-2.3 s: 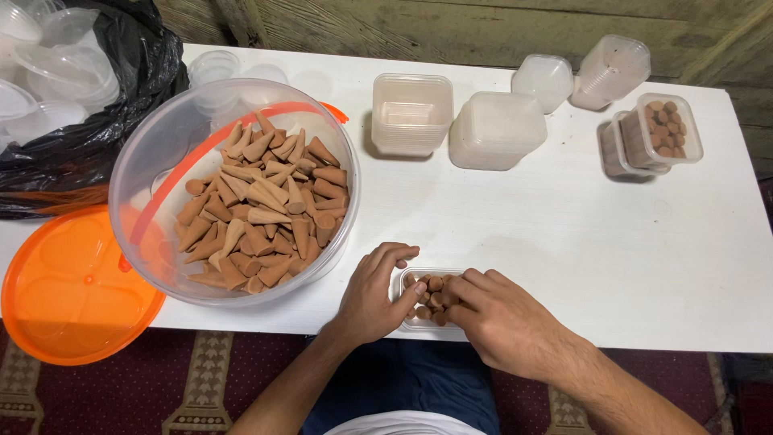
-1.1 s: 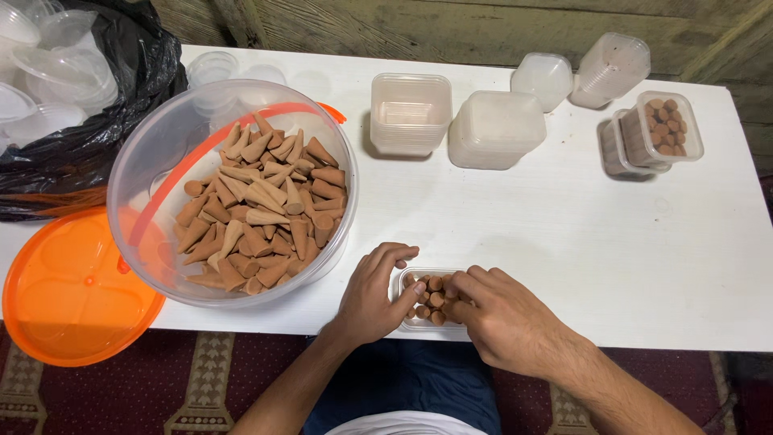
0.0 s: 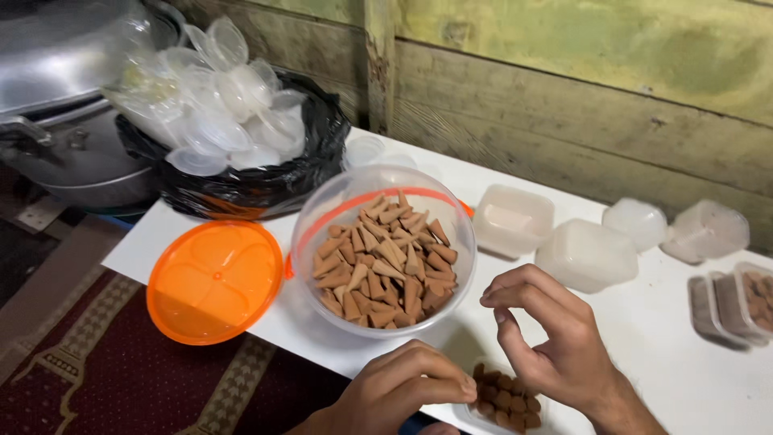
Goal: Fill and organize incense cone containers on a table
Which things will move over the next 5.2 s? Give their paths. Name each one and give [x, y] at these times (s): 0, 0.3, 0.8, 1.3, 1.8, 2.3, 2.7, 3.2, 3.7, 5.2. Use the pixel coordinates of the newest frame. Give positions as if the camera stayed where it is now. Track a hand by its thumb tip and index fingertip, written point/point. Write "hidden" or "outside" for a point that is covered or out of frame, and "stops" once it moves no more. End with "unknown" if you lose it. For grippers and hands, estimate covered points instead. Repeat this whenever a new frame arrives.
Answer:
brown incense cone: hidden hidden hidden hidden hidden hidden [445, 307] [538, 360] [524, 364] hidden
left hand: [455, 432]/[472, 393] [352, 287]/[370, 269] [327, 244]/[343, 244] [341, 253]/[368, 230] [332, 268]/[344, 239] [347, 257]/[346, 248] [442, 317]/[440, 313] [525, 368]/[525, 365] [501, 355]/[503, 352] [475, 358]/[479, 352]
right hand: [505, 307]/[489, 307] [444, 235]/[427, 230] [418, 229]/[395, 220] [416, 231]/[398, 223] [414, 232]/[397, 224] [444, 248]/[433, 231] [503, 316]/[494, 299] [548, 376]/[546, 349] [536, 383]/[542, 360] [491, 396]/[492, 390]

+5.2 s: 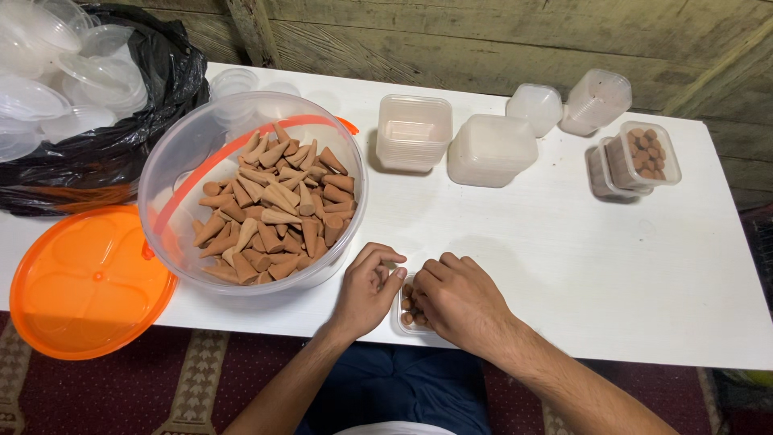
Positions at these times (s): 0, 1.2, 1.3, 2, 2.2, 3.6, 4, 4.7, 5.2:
brown incense cone: hidden hidden hidden hidden hidden hidden [246, 205] [352, 219] [447, 232]
left hand: [402, 269]/[405, 263] [403, 282]/[398, 272] [404, 284]/[395, 280] [262, 303]/[252, 277] [154, 187]/[177, 175] [227, 240]/[241, 223] [226, 216]/[238, 132] [238, 200]/[220, 217] [422, 327]/[428, 310]
right hand: [424, 299]/[423, 293] [445, 284]/[442, 276] [441, 282]/[438, 273] [328, 224]/[324, 217] [281, 175]/[272, 174] [270, 181]/[264, 178] [253, 214]/[256, 185] [271, 180]/[259, 162] [465, 236]/[457, 220]

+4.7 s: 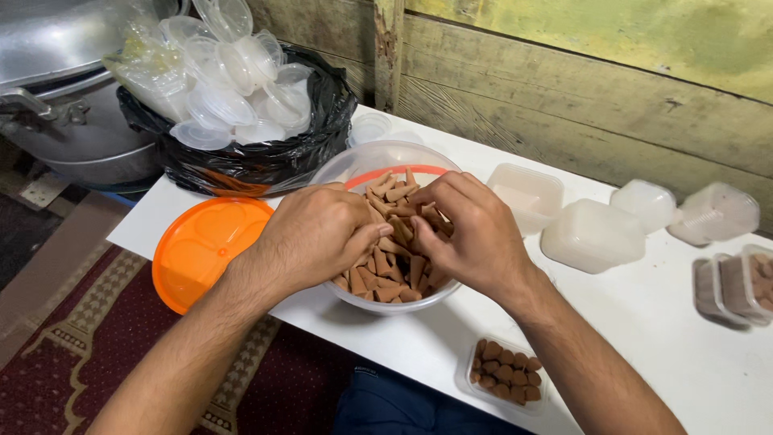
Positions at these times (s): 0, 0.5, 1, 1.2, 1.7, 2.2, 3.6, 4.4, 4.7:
brown incense cone: [472, 271] [565, 309] [513, 370] [499, 368] [492, 366] [494, 365] hidden hidden hidden
left hand: [383, 229]/[362, 238] [537, 394]/[544, 380] [480, 329]/[487, 318] [477, 328]/[482, 315] [475, 329]/[481, 318] [476, 335]/[483, 320] [481, 395]/[488, 371] [353, 208]/[372, 207] [348, 201]/[364, 201]
right hand: [417, 220]/[414, 204] [582, 319]/[580, 301] [526, 379]/[527, 366] [503, 378]/[507, 379] [495, 373]/[497, 368] [508, 374]/[512, 365] [523, 302]/[519, 291] [433, 180]/[403, 167] [432, 189]/[400, 176]

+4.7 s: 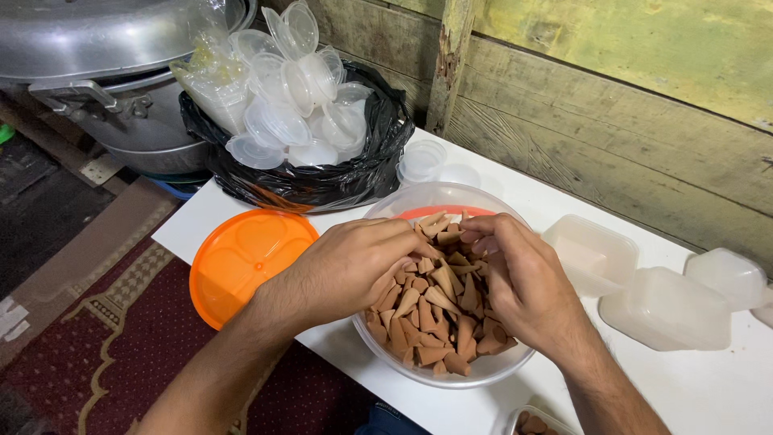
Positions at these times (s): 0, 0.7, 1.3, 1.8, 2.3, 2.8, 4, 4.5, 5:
left hand: [410, 256]/[427, 256] [392, 251]/[402, 259] [388, 267]/[393, 272] [401, 247]/[443, 226] [399, 258]/[407, 259] [393, 253]/[408, 257] [253, 277]/[246, 278] [98, 339]/[80, 387] [349, 284]/[322, 293]
right hand: [502, 249]/[467, 229] [502, 263]/[463, 237] [505, 267]/[462, 239] [501, 265]/[461, 239] [502, 266]/[462, 239] [500, 265]/[462, 239] [489, 260]/[462, 238] [343, 343]/[304, 322] [437, 266]/[412, 254]

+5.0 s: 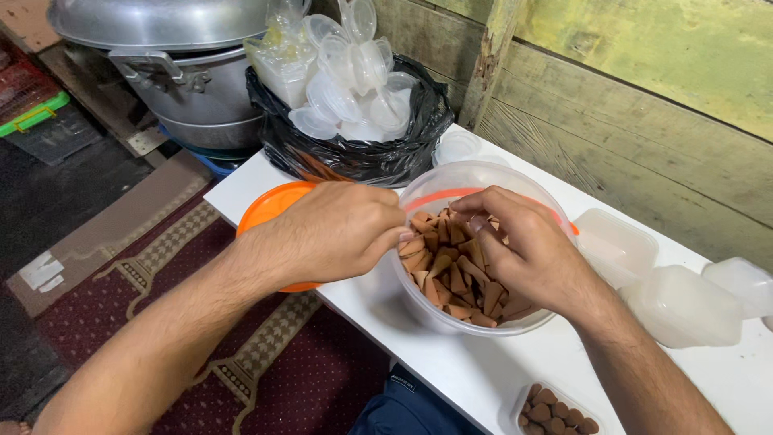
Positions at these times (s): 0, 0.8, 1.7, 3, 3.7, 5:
left hand: [400, 232]/[374, 240] [422, 245]/[427, 244] [418, 248]/[427, 243] [424, 247]/[423, 240] [423, 239]/[425, 231] [636, 414]/[628, 408]
right hand: [479, 224]/[456, 213] [503, 213]/[477, 200] [497, 212]/[480, 203] [499, 214]/[480, 204] [506, 209]/[488, 196] outside/[660, 409]

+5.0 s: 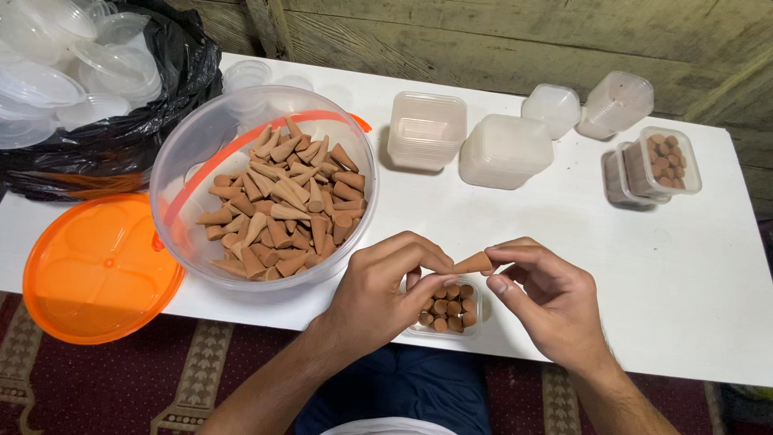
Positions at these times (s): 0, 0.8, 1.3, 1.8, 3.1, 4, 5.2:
brown incense cone: [473, 263] [433, 319] [430, 317] [437, 321] [429, 312] [429, 312] [426, 320]
left hand: [457, 276]/[448, 275] [411, 288]/[416, 269] [413, 295]/[420, 271] [416, 296]/[421, 266] [425, 307]/[429, 300] [425, 310]/[429, 306] [412, 299]/[425, 288]
right hand: [490, 282]/[487, 255] [432, 326]/[435, 319] [427, 325]/[432, 318] [442, 320]/[443, 312] [432, 319]/[435, 308] [430, 320]/[431, 297] [430, 320]/[437, 305]

